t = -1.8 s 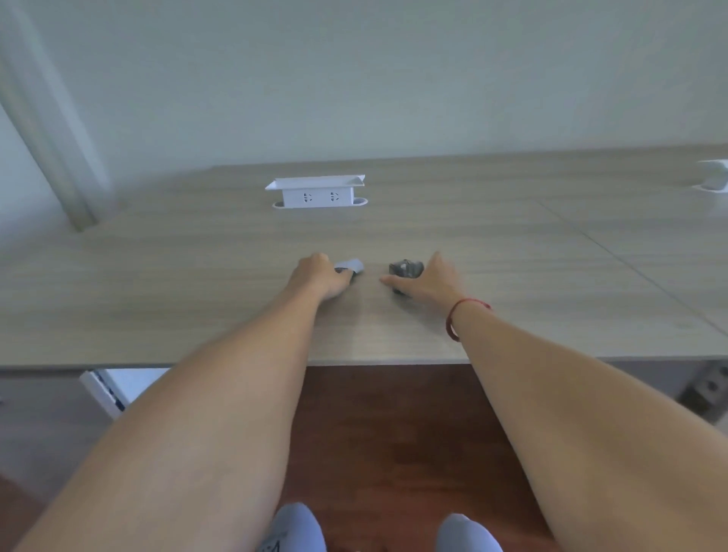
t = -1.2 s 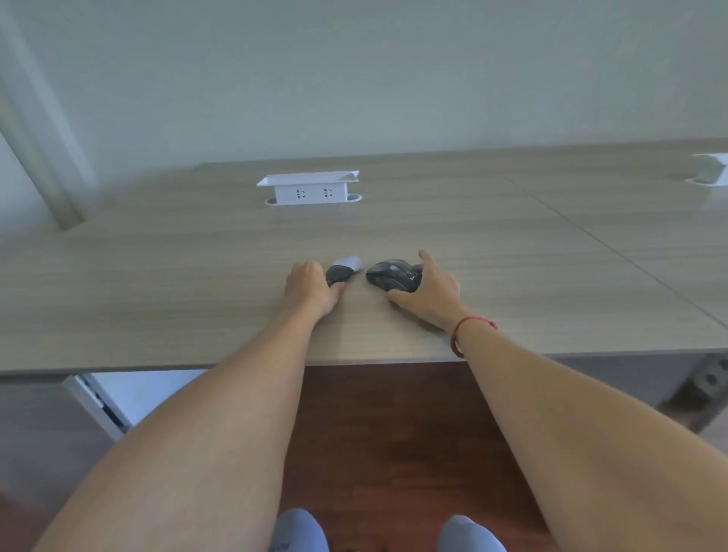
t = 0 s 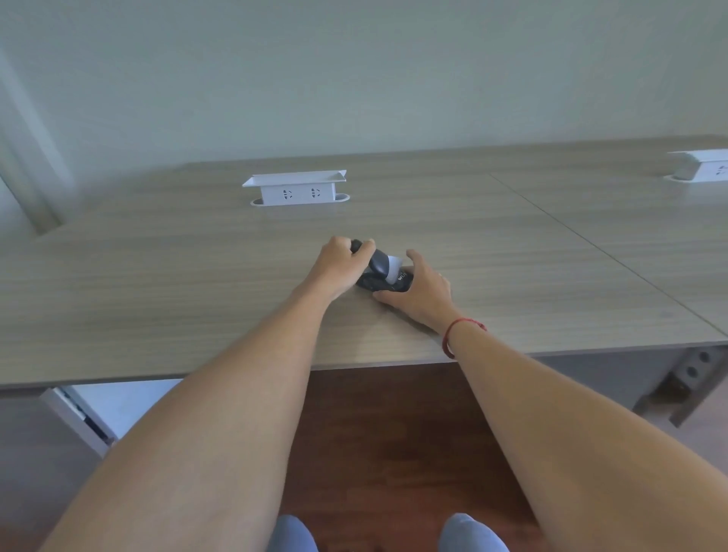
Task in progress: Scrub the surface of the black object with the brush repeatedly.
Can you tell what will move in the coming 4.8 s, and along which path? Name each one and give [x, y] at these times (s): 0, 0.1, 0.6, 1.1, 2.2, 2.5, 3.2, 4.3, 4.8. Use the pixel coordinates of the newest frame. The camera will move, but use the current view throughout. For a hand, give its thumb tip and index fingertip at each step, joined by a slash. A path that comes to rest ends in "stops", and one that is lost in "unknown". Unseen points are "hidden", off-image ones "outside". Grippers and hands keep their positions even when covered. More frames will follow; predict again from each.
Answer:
black brush with white bristles: [377, 262] [367, 259] [354, 262] [378, 260] [359, 257] [370, 259] [343, 256] [367, 256] [352, 259]
left hand: [369, 242]/[350, 260] [359, 240]/[344, 261] [340, 241]/[335, 271] [367, 237]/[358, 266] [347, 236]/[343, 263] [359, 240]/[351, 265] [332, 235]/[323, 265] [355, 232]/[352, 260] [344, 239]/[331, 267]
right hand: [375, 291]/[408, 251] [375, 291]/[402, 256] [375, 293]/[386, 271] [374, 293]/[396, 269] [375, 291]/[404, 261] [377, 290]/[387, 273] [378, 289]/[390, 277] [376, 290]/[393, 276] [375, 290]/[402, 266]

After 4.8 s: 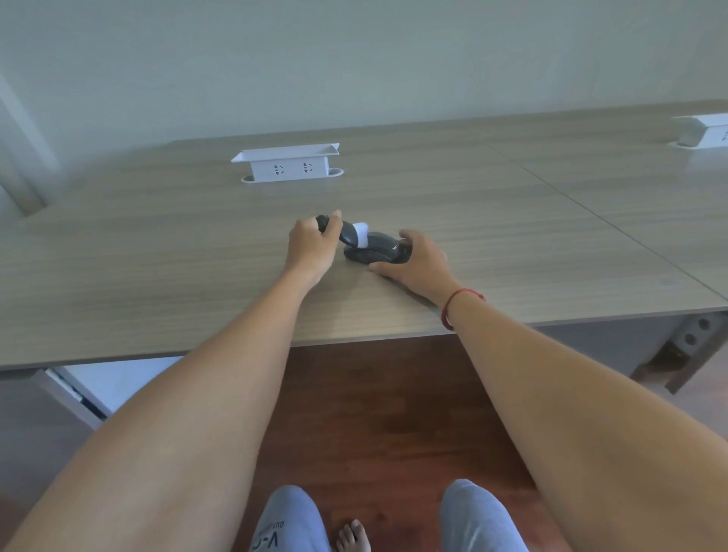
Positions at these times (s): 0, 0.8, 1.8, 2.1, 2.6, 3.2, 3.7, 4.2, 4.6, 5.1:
black brush with white bristles: [346, 232] [331, 231] [331, 224] [336, 224] [361, 222] [332, 228] [371, 221] [351, 219] [374, 211] [366, 226]
black computer mouse: [379, 248] [374, 241] [362, 239] [369, 239] [375, 241] [374, 235] [378, 242] [375, 238] [377, 236] [376, 244]
left hand: [336, 211]/[323, 240] [316, 216]/[306, 247] [314, 208]/[312, 239] [322, 209]/[311, 236] [347, 201]/[332, 233] [317, 211]/[317, 239] [359, 194]/[348, 228] [340, 197]/[329, 229] [365, 189]/[349, 215] [356, 201]/[339, 227]
right hand: [370, 264]/[397, 239] [370, 245]/[380, 226] [364, 250]/[372, 229] [372, 251]/[381, 231] [376, 248]/[384, 237] [376, 244]/[386, 237] [374, 248]/[385, 239] stops

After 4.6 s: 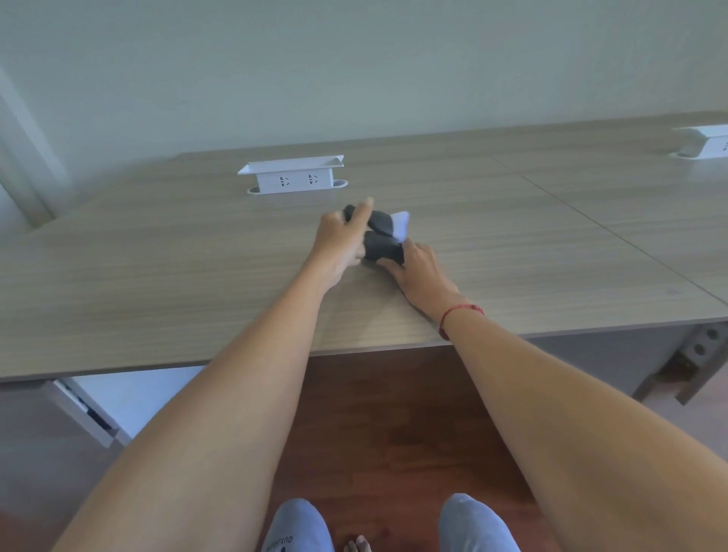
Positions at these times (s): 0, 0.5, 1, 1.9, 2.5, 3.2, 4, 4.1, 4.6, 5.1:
black brush with white bristles: [380, 222] [373, 236] [362, 231] [356, 237] [344, 240] [332, 247] [327, 254] [336, 244] [366, 240] [338, 245]
black computer mouse: [382, 247] [382, 254] [379, 250] [386, 249] [384, 253] [375, 263] stops
left hand: [371, 201]/[356, 227] [362, 213]/[345, 238] [350, 213]/[338, 239] [341, 223]/[332, 248] [331, 221]/[328, 249] [314, 232]/[310, 259] [312, 231]/[309, 262] [323, 226]/[314, 256] [350, 215]/[349, 247] [323, 223]/[322, 253]
right hand: [381, 257]/[393, 250] [381, 259]/[392, 254] [382, 256]/[393, 253] [386, 255]/[397, 253] [384, 266]/[393, 257] [362, 281]/[388, 272] [376, 277]/[385, 256] [376, 278]/[385, 257] [357, 286]/[389, 258] [377, 279]/[381, 264]

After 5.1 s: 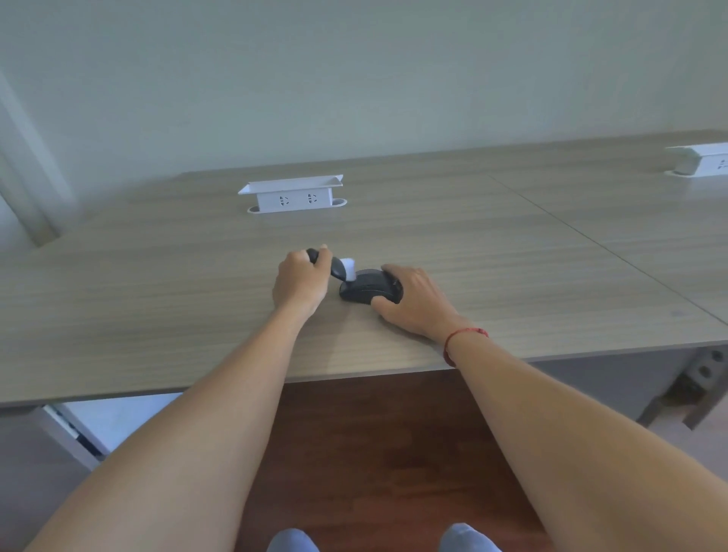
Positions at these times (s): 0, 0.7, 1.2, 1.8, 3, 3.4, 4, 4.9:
black brush with white bristles: [336, 266] [329, 265] [332, 270] [338, 281] [348, 259] [346, 251] [372, 256] [326, 251]
black computer mouse: [371, 287] [374, 280] [376, 286] [380, 289] [384, 269] stops
left hand: [321, 244]/[319, 274] [316, 247]/[304, 276] [319, 249]/[309, 277] [326, 258]/[320, 286] [337, 240]/[321, 265] [333, 231]/[323, 261] [359, 230]/[351, 262] [311, 232]/[305, 262]
right hand: [375, 300]/[379, 284] [366, 265]/[398, 263] [374, 276]/[401, 251] [367, 274]/[381, 263] [378, 278]/[379, 267] [376, 282]/[378, 264] [377, 287]/[393, 261] [380, 284]/[378, 266]

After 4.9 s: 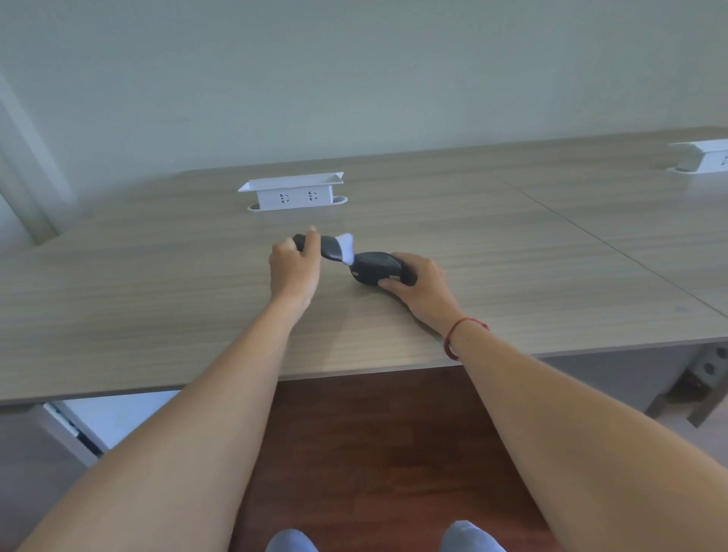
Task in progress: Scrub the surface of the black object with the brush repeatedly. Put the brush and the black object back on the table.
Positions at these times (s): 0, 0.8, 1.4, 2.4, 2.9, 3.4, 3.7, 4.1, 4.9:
black brush with white bristles: [328, 247] [334, 261] [336, 255] [321, 261] [326, 265] [314, 277] [320, 282] [324, 279] [327, 277]
black computer mouse: [382, 269] [382, 268] [377, 271] [371, 283] [368, 283] [362, 283] [363, 283] [369, 281] [385, 283]
left hand: [312, 228]/[306, 259] [318, 244]/[309, 278] [316, 240]/[314, 273] [308, 247]/[297, 268] [308, 250]/[300, 272] [296, 256]/[282, 279] [301, 274]/[293, 290] [327, 291]/[308, 303] [314, 273]/[300, 306]
right hand: [382, 281]/[380, 262] [381, 275]/[386, 256] [385, 285]/[383, 264] [363, 293]/[373, 266] [364, 279]/[372, 270] [367, 267]/[379, 254] [355, 275]/[384, 259] [341, 273]/[384, 273] [398, 266]/[401, 277]

